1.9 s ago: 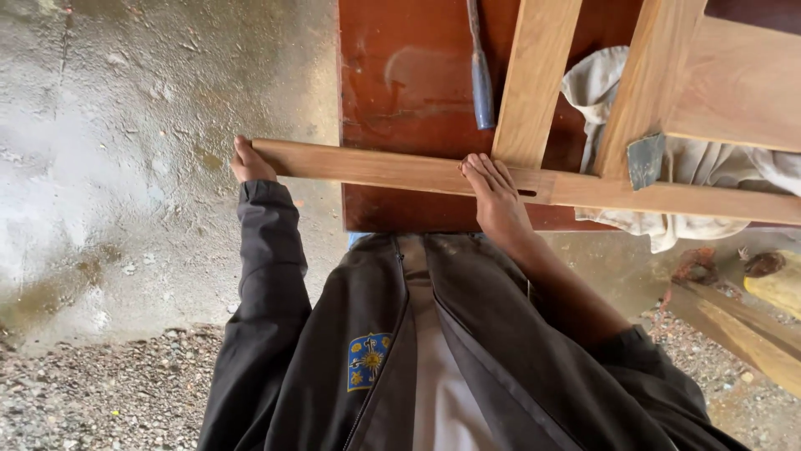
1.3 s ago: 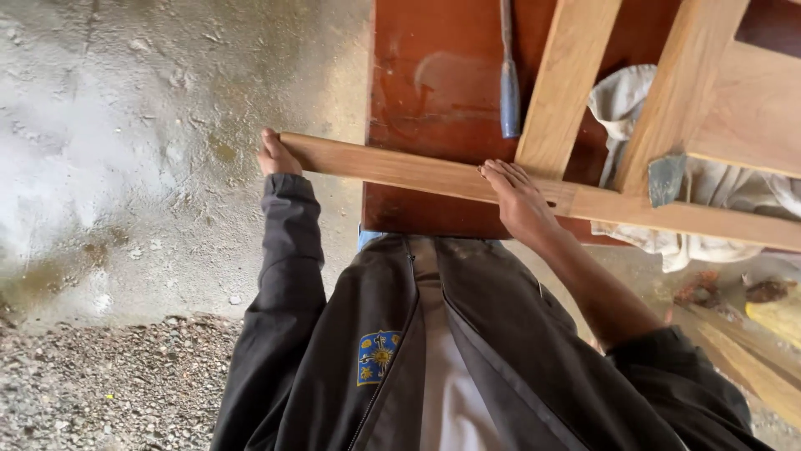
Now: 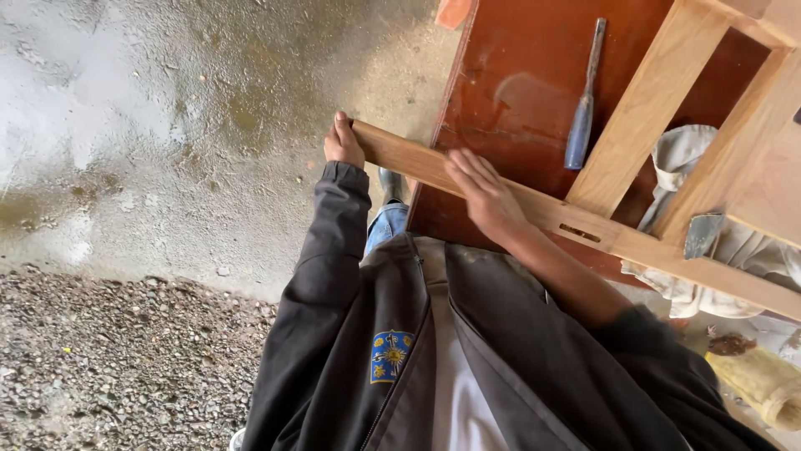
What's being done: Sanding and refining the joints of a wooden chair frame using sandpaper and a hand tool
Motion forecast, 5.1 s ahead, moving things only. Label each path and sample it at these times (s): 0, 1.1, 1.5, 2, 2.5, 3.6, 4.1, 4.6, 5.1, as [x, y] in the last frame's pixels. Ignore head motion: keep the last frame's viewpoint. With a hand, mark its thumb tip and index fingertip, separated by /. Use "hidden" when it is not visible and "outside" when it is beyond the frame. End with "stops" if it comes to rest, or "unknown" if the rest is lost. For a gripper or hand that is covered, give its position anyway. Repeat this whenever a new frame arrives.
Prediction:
left hand: [340, 113]/[353, 121] [335, 115]/[360, 122] [331, 118]/[344, 123] [330, 118]/[346, 128] [329, 120]/[341, 126] [341, 116]/[344, 127] [334, 112]/[337, 126] [333, 115]/[346, 128] [339, 110]/[350, 120]
right hand: [458, 179]/[441, 160] [378, 148]/[364, 129] [535, 207]/[527, 188] [542, 206]/[534, 189] [559, 212]/[557, 188] [596, 234]/[595, 213] [579, 220]/[572, 200] [527, 199]/[517, 179] [428, 159]/[410, 145]

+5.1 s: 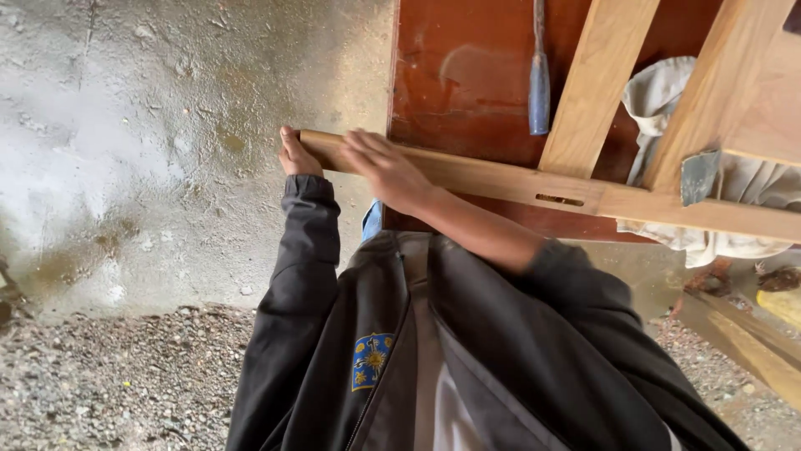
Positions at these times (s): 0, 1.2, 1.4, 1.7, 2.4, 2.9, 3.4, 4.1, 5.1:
left hand: [283, 126]/[302, 133] [460, 139]/[446, 115] [469, 140]/[454, 118] [536, 162]/[531, 146] [402, 162]/[378, 142] [293, 151]/[291, 138] [293, 139]/[294, 133] [292, 147]/[296, 139] [351, 158]/[333, 135]
right hand: [369, 160]/[346, 150] [530, 186]/[520, 170] [614, 210]/[603, 193] [637, 208]/[626, 191] [537, 187]/[518, 177] [348, 161]/[321, 153] [308, 158]/[287, 150] [321, 167]/[291, 157] [541, 205]/[521, 192]

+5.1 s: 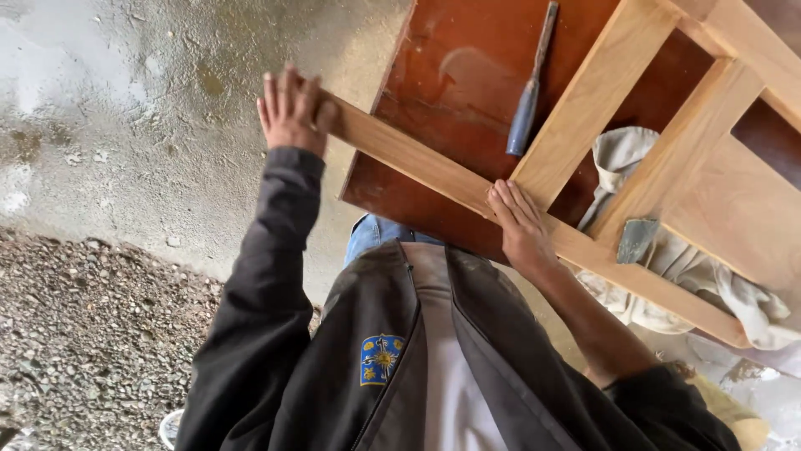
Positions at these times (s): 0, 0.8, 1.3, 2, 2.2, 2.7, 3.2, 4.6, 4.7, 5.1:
left hand: [333, 105]/[322, 75] [226, 96]/[269, 74] [270, 82]/[277, 74] [273, 78]/[279, 64] [274, 77]/[277, 63] [346, 111]/[345, 85] [464, 179]/[465, 164] [302, 80]/[305, 72] [308, 102]/[316, 82] [349, 153]/[385, 138]
right hand: [502, 208]/[488, 188] [321, 132]/[285, 117] [337, 132]/[312, 110] [462, 178]/[462, 154] [486, 193]/[481, 169] [500, 211]/[494, 186] [520, 227]/[515, 204] [388, 158]/[382, 123] [439, 190]/[447, 155] [463, 97]/[480, 66]

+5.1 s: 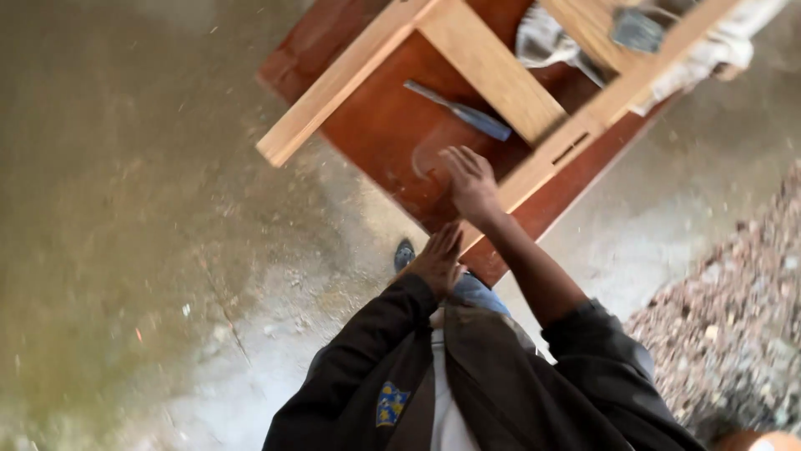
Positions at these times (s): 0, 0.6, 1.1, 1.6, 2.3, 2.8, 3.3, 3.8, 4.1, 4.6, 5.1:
blue-handled chisel: [458, 110] [452, 105] [502, 113] [676, 132] [590, 117] [618, 107] [596, 115] [608, 136] [609, 143] stops
left hand: [464, 264]/[463, 233] [468, 252]/[475, 218] [503, 215]/[502, 179] [563, 169]/[534, 143] [550, 178]/[527, 151] [504, 227]/[480, 245] [596, 168]/[572, 182] [558, 177]/[548, 171] [564, 180]/[549, 174] [578, 169]/[552, 175] [580, 171]/[554, 177]
right hand: [457, 170]/[442, 154] [462, 125]/[471, 96] [526, 143]/[524, 117] [693, 157]/[687, 145] [633, 134]/[614, 120] [655, 120]/[646, 123] [635, 118]/[603, 128] [633, 141]/[606, 153] [635, 154]/[614, 162] [628, 158]/[608, 171] [629, 162]/[606, 174]

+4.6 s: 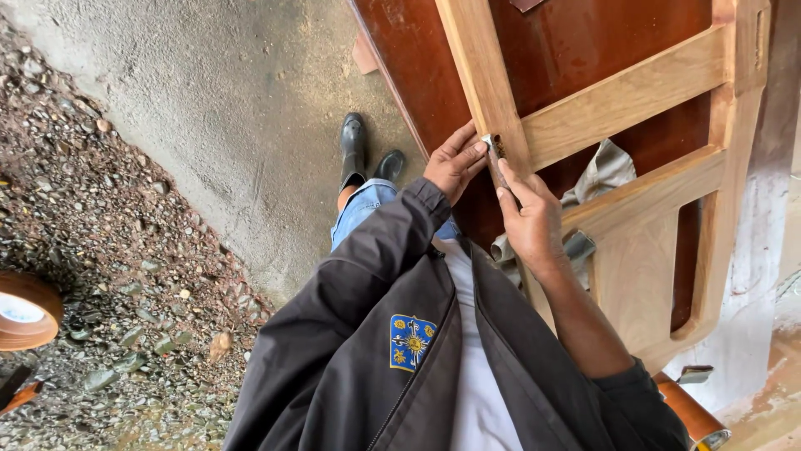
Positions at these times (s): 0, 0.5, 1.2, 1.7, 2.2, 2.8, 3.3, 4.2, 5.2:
blue-handled chisel: [502, 179] [499, 180] [498, 176] [500, 176] [500, 175] [513, 192] [508, 194] [512, 191] [511, 217]
left hand: [487, 144]/[480, 118] [488, 142]/[481, 117] [489, 142]/[482, 117] [487, 141]/[480, 120] [485, 137]/[480, 120] [475, 131]/[479, 121] [490, 144]/[483, 119] stops
right hand: [499, 189]/[498, 161] [494, 189]/[494, 157] [493, 191]/[493, 160] [493, 187]/[492, 156] [498, 182]/[494, 153] [509, 184]/[505, 150] [504, 185]/[499, 156] [506, 185]/[504, 154] [497, 168]/[487, 185]

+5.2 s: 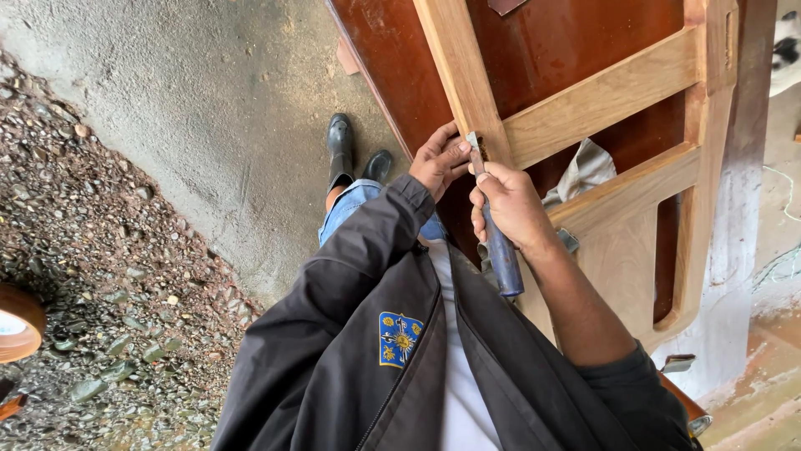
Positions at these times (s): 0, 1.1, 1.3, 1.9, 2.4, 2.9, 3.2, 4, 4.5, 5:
blue-handled chisel: [492, 219] [499, 224] [500, 224] [496, 222] [503, 221] [497, 207] [500, 221] [502, 233] [498, 221] [495, 221]
left hand: [469, 145]/[464, 122] [468, 143]/[466, 124] [466, 143]/[465, 125] [464, 142]/[463, 125] [465, 138]/[466, 126] [456, 127]/[463, 126] [461, 131]/[464, 126] [467, 146]/[463, 126] [470, 145]/[464, 127] [465, 138]/[465, 129]
right hand: [477, 172]/[468, 188] [481, 181]/[480, 205] [482, 180]/[481, 206] [482, 177]/[478, 203] [484, 171]/[482, 199] [479, 163]/[480, 190] [483, 169]/[481, 200] [485, 190]/[484, 215] [484, 178]/[483, 206] [480, 173]/[477, 199]

